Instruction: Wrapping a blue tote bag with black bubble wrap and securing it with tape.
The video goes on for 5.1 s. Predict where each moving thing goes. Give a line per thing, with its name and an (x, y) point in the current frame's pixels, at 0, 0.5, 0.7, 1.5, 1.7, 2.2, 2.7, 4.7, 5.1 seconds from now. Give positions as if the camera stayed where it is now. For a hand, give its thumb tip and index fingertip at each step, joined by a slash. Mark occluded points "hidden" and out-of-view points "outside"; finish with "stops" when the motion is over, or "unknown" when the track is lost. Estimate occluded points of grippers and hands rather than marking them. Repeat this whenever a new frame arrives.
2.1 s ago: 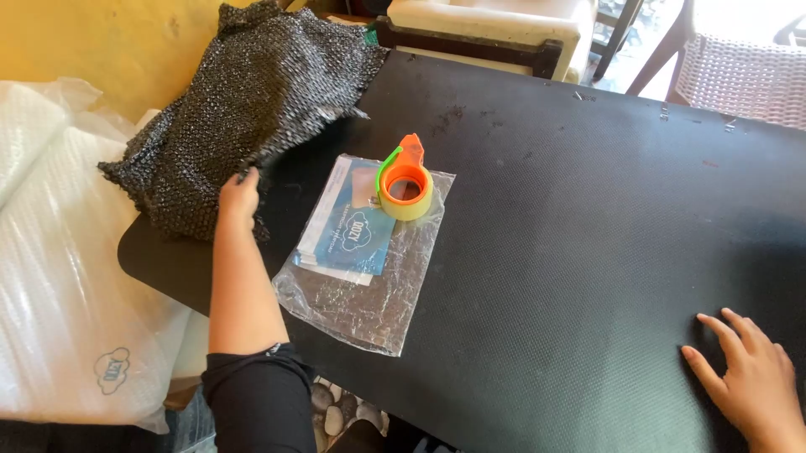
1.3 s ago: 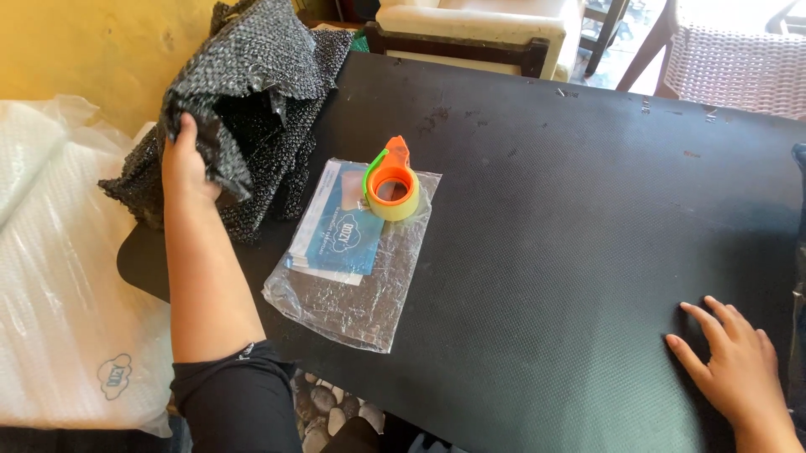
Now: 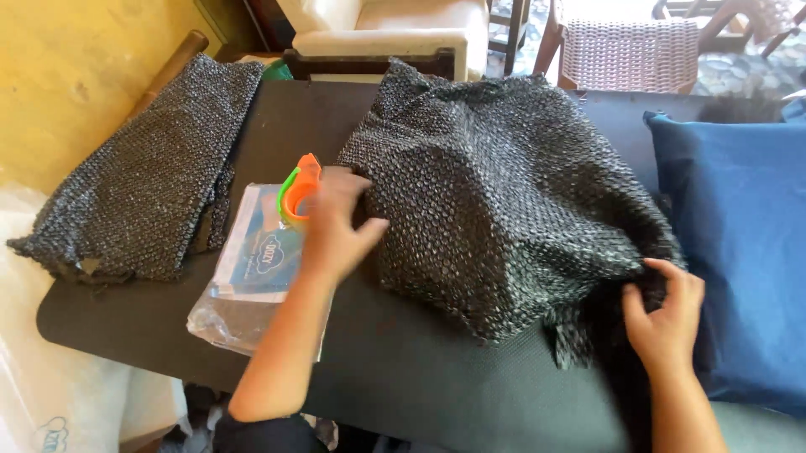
black bubble wrap sheet: (504, 208) (489, 216) (483, 214) (459, 205) (459, 192) (462, 192) (443, 199) (383, 203) (372, 215)
orange tape dispenser with tape roll: (301, 195) (265, 179) (178, 189) (183, 216) (183, 216) (183, 216) (183, 216) hidden hidden
left hand: (386, 229)/(361, 193) (281, 207)/(236, 169) (205, 206)/(141, 189) (393, 223)/(380, 216) (414, 198)/(418, 207) (446, 216)/(430, 219) (261, 160)/(237, 141) unknown
right hand: (632, 290)/(648, 264) (594, 299)/(604, 274) (591, 297)/(603, 274) (529, 272)/(525, 259) (505, 258)/(492, 251) (542, 279)/(530, 245) (580, 274)/(616, 251) (594, 259)/(620, 228) (565, 264)/(596, 283)

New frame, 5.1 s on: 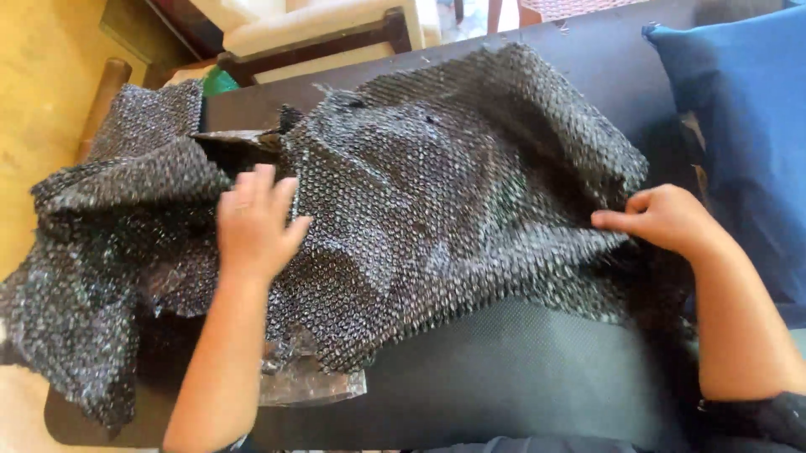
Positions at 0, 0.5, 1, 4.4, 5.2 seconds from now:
black bubble wrap sheet: (371, 220) (381, 228) (400, 218) (559, 353) (702, 246)
blue tote bag: (743, 151) (743, 151) (743, 151) (641, 136) (413, 209)
left hand: (300, 217)/(285, 180) (262, 137)/(249, 133) (453, 243)/(433, 188) (456, 227)/(408, 177) (248, 299)/(228, 270)
right hand: (599, 221)/(637, 234) (644, 225)/(650, 200) (624, 168)/(634, 117) outside (757, 197)/outside

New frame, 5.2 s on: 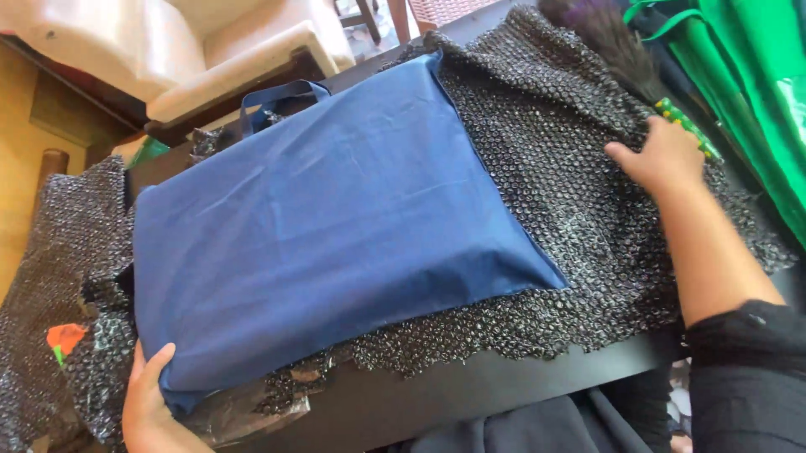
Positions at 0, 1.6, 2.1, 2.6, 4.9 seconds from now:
black bubble wrap sheet: (554, 201) (301, 257) (268, 246) (261, 269) (130, 341)
blue tote bag: (327, 226) (506, 178) (506, 178) (506, 178) (535, 152)
left hand: (170, 344)/(151, 322) (239, 208)/(218, 195) (148, 215)/(89, 215) (251, 343)/(249, 341) (400, 269)/(373, 230)

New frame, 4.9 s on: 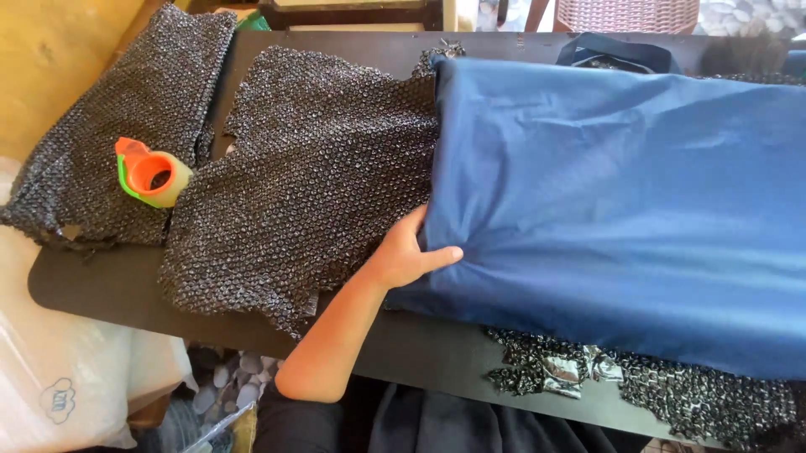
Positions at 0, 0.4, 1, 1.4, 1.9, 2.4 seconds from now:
blue tote bag: (630, 208) (527, 168) (471, 198) (475, 203) (475, 213) (483, 208)
left hand: (462, 251)/(448, 204) (297, 208)/(284, 162) (262, 193)/(260, 165) (277, 229)/(285, 211) (203, 245)/(165, 235) (259, 242)/(259, 219)

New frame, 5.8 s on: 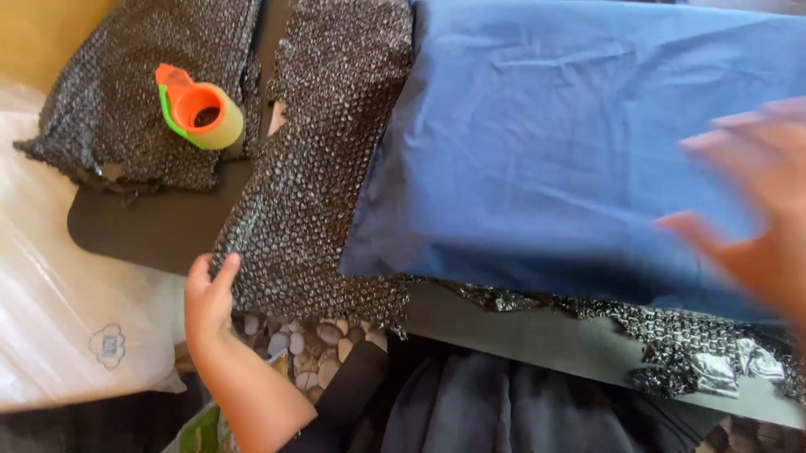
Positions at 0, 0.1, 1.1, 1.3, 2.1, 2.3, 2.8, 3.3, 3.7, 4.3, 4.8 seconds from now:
black bubble wrap sheet: (309, 189) (301, 192) (275, 205) (304, 195) (317, 200) (313, 201) (309, 196) (309, 194) (316, 188) (312, 182) (304, 173)
left hand: (235, 254)/(224, 255) (217, 258)/(210, 257) (178, 249)/(114, 253) (334, 292)/(335, 293) (477, 278)/(459, 268) (474, 282)/(461, 274) (475, 279)/(469, 260) (469, 284)/(466, 275) (463, 339)/(486, 337) (505, 369)/(524, 313) (255, 206)/(224, 195)
right hand: (603, 237)/(623, 172) (500, 296)/(481, 236) (494, 322)/(494, 292) (498, 316)/(498, 302) (522, 312)/(527, 286) (520, 313)/(529, 288) (520, 319)/(539, 280) (520, 327)/(509, 318) (532, 362)/(526, 362) (568, 359)/(561, 342) (507, 277)/(501, 243)

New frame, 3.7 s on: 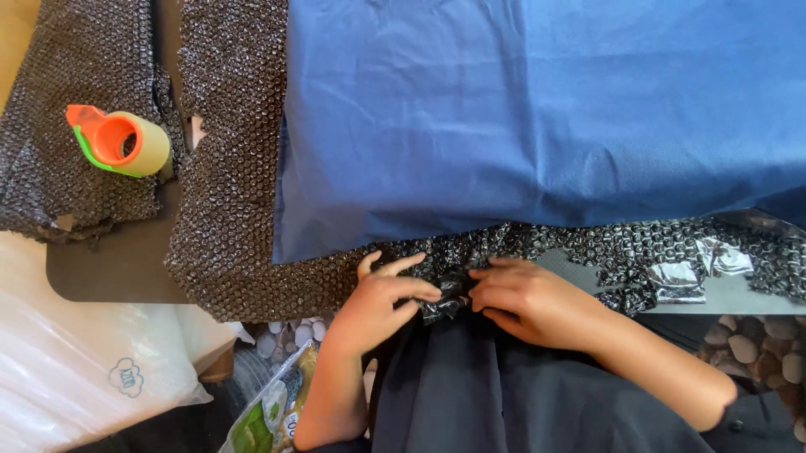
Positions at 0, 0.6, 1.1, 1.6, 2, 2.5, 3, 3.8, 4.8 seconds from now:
black bubble wrap sheet: (230, 189) (230, 184) (235, 174) (252, 172) (248, 167) (226, 175) (339, 152) (367, 199) (349, 182)
blue tote bag: (535, 107) (535, 107) (535, 107) (479, 72) (475, 64) (507, 76) (589, 73) stops
left hand: (418, 301)/(440, 294) (468, 320)/(476, 261) (192, 221)/(163, 218) (210, 223)/(185, 224) (205, 216)/(185, 222) (122, 223)/(120, 210) (456, 196)/(439, 156) (331, 308)/(337, 302) (217, 7)/(287, 18)
right hand: (485, 309)/(478, 311) (518, 298)/(509, 283) (409, 234)/(390, 202) (382, 213)/(415, 213) (379, 226)/(402, 225) (390, 245)/(397, 226) (440, 150)/(429, 135) (448, 238)/(431, 197) (455, 256)/(416, 195)

